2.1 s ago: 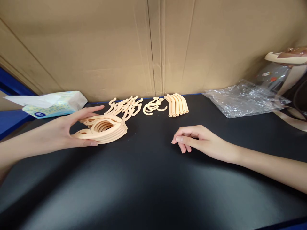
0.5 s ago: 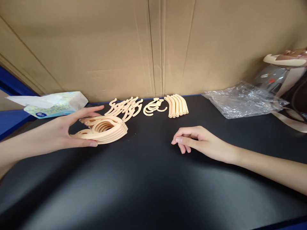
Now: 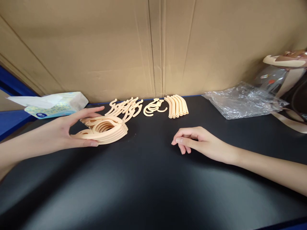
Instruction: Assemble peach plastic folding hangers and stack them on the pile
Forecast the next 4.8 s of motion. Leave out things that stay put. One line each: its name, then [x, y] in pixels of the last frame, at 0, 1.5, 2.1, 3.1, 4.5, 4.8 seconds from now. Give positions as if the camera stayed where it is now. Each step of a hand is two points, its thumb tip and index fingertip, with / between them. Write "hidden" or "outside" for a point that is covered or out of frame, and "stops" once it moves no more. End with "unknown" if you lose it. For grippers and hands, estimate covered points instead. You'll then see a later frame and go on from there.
left hand: [99, 138]/[102, 110] [99, 140]/[100, 111] [123, 140]/[126, 108] [161, 158]/[167, 137] [160, 157]/[167, 137] unknown
right hand: [175, 140]/[173, 148] [176, 140]/[174, 148] [176, 140]/[174, 147] [178, 134]/[176, 142] [180, 101]/[182, 98] [179, 100]/[182, 98]

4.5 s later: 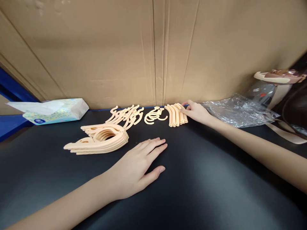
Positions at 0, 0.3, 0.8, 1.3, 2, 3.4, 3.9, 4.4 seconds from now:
peach curved hanger arm: [181, 113] [181, 113] [184, 113] [169, 124] [166, 140] stops
peach curved hanger arm: [184, 112] [184, 112] [187, 111] [170, 121] [167, 136] stops
right hand: [181, 110]/[182, 107] [179, 109]/[182, 107] [184, 109]/[184, 104] [171, 126]/[160, 112] [170, 141]/[163, 138] [165, 136]/[162, 124] [173, 122]/[170, 119] [170, 116]/[170, 114]

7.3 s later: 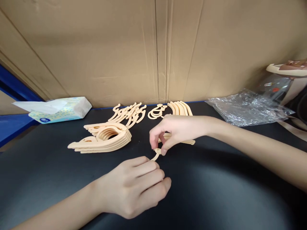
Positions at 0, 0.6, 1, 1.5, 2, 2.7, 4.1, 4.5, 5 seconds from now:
peach hanger hook: [154, 158] [153, 159] [153, 159] [153, 159] [153, 158] [152, 158] [161, 179] [161, 176] [161, 176]
peach S-shaped hanger end piece: hidden hidden hidden hidden hidden hidden [172, 135] [189, 159] [189, 163]
left hand: [161, 189]/[168, 182] [161, 184]/[167, 181] [161, 182]/[167, 180] [160, 182]/[166, 181] [160, 176]/[166, 176] [160, 178]/[165, 178] [159, 173]/[166, 174] [156, 163]/[166, 164] [169, 190]/[177, 174]
right hand: [163, 155]/[158, 153] [156, 150]/[155, 156] [157, 148]/[154, 156] [156, 144]/[145, 154] [149, 110]/[143, 114] [138, 108]/[136, 111] [184, 122]/[184, 125] [204, 147]/[203, 151] [205, 152]/[204, 156]

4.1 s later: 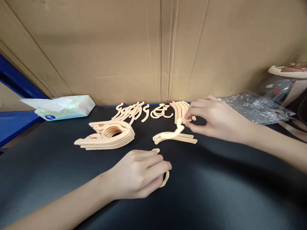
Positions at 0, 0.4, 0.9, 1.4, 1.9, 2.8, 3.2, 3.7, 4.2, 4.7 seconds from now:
peach S-shaped hanger end piece: [175, 133] [191, 157] [192, 161] [191, 160] [192, 162] [188, 161] stops
peach S-shaped hanger end piece: [146, 113] [146, 113] [146, 113] [146, 113] [146, 113] [146, 113] [146, 113] [146, 114] [146, 109] [184, 142]
left hand: [163, 169]/[169, 170] [160, 159]/[169, 161] [173, 185]/[180, 170] [172, 173]/[176, 163] [172, 173]/[175, 166] [169, 174]/[173, 168] [168, 174]/[171, 170] [168, 173]/[171, 169] [167, 171]/[171, 170] [167, 167]/[171, 168]
right hand: [187, 120]/[187, 123] [206, 145]/[206, 149] [207, 150]/[206, 154] [207, 157]/[209, 159] [208, 160]/[210, 160] [191, 119]/[191, 119] [154, 105]/[154, 105] [147, 105]/[146, 106] [148, 100]/[150, 99] [189, 121]/[189, 124]

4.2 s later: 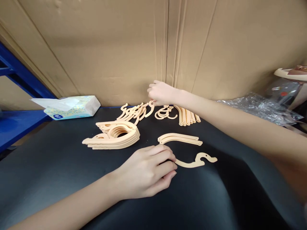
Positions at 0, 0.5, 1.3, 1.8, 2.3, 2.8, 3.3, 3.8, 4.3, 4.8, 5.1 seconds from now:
peach hanger hook: [168, 178] [168, 178] [168, 178] [168, 178] [168, 178] [168, 178] [168, 178] [168, 178] [168, 174] [161, 159] [170, 155]
peach S-shaped hanger end piece: [151, 110] [191, 143] [198, 168] [199, 169] [197, 168] stops
left hand: [175, 172]/[177, 171] [174, 168]/[178, 169] [179, 172]/[180, 166] [176, 167]/[180, 163] [175, 169]/[182, 164] [176, 179]/[184, 167] [177, 180]/[185, 166] [177, 178]/[186, 165] [165, 180]/[162, 184] [165, 176]/[161, 185] [164, 165]/[166, 172]
right hand: [153, 101]/[154, 100] [196, 122]/[196, 125] [215, 156]/[210, 161] [218, 161]/[209, 162] [215, 159]/[209, 162] [213, 156]/[206, 155] [214, 154]/[207, 157] [214, 155]/[205, 155] [214, 153]/[204, 151] [213, 155]/[204, 155] [213, 157]/[203, 155]

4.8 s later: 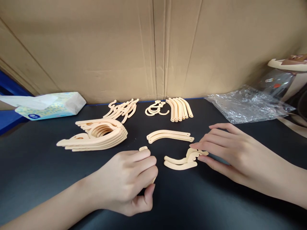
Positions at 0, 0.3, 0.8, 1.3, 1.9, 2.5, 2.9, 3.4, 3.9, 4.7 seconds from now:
peach curved hanger arm: [170, 136] [170, 136] [170, 136] [170, 136] [170, 136] [170, 136] [170, 136] [171, 139] [167, 139] [159, 164]
peach hanger hook: [146, 160] [156, 155] [163, 155] [173, 146] [178, 170] [184, 172] [190, 129] [194, 128] [194, 127] [191, 130]
left hand: [150, 179]/[145, 190] [149, 166]/[151, 174] [147, 152]/[155, 156] [148, 147]/[159, 146] [155, 162]/[161, 163] [158, 162]/[167, 155] [152, 145]/[152, 140] [151, 145]/[149, 148] [148, 140]/[152, 133] [144, 132]/[148, 139]
right hand: [203, 153]/[193, 153] [202, 155]/[192, 153] [202, 155]/[191, 154] [201, 158]/[187, 142] [196, 202]/[175, 175] [192, 220]/[183, 177] [193, 146]/[191, 134] [192, 137]/[191, 141] [197, 134]/[188, 137] [197, 136]/[188, 139]

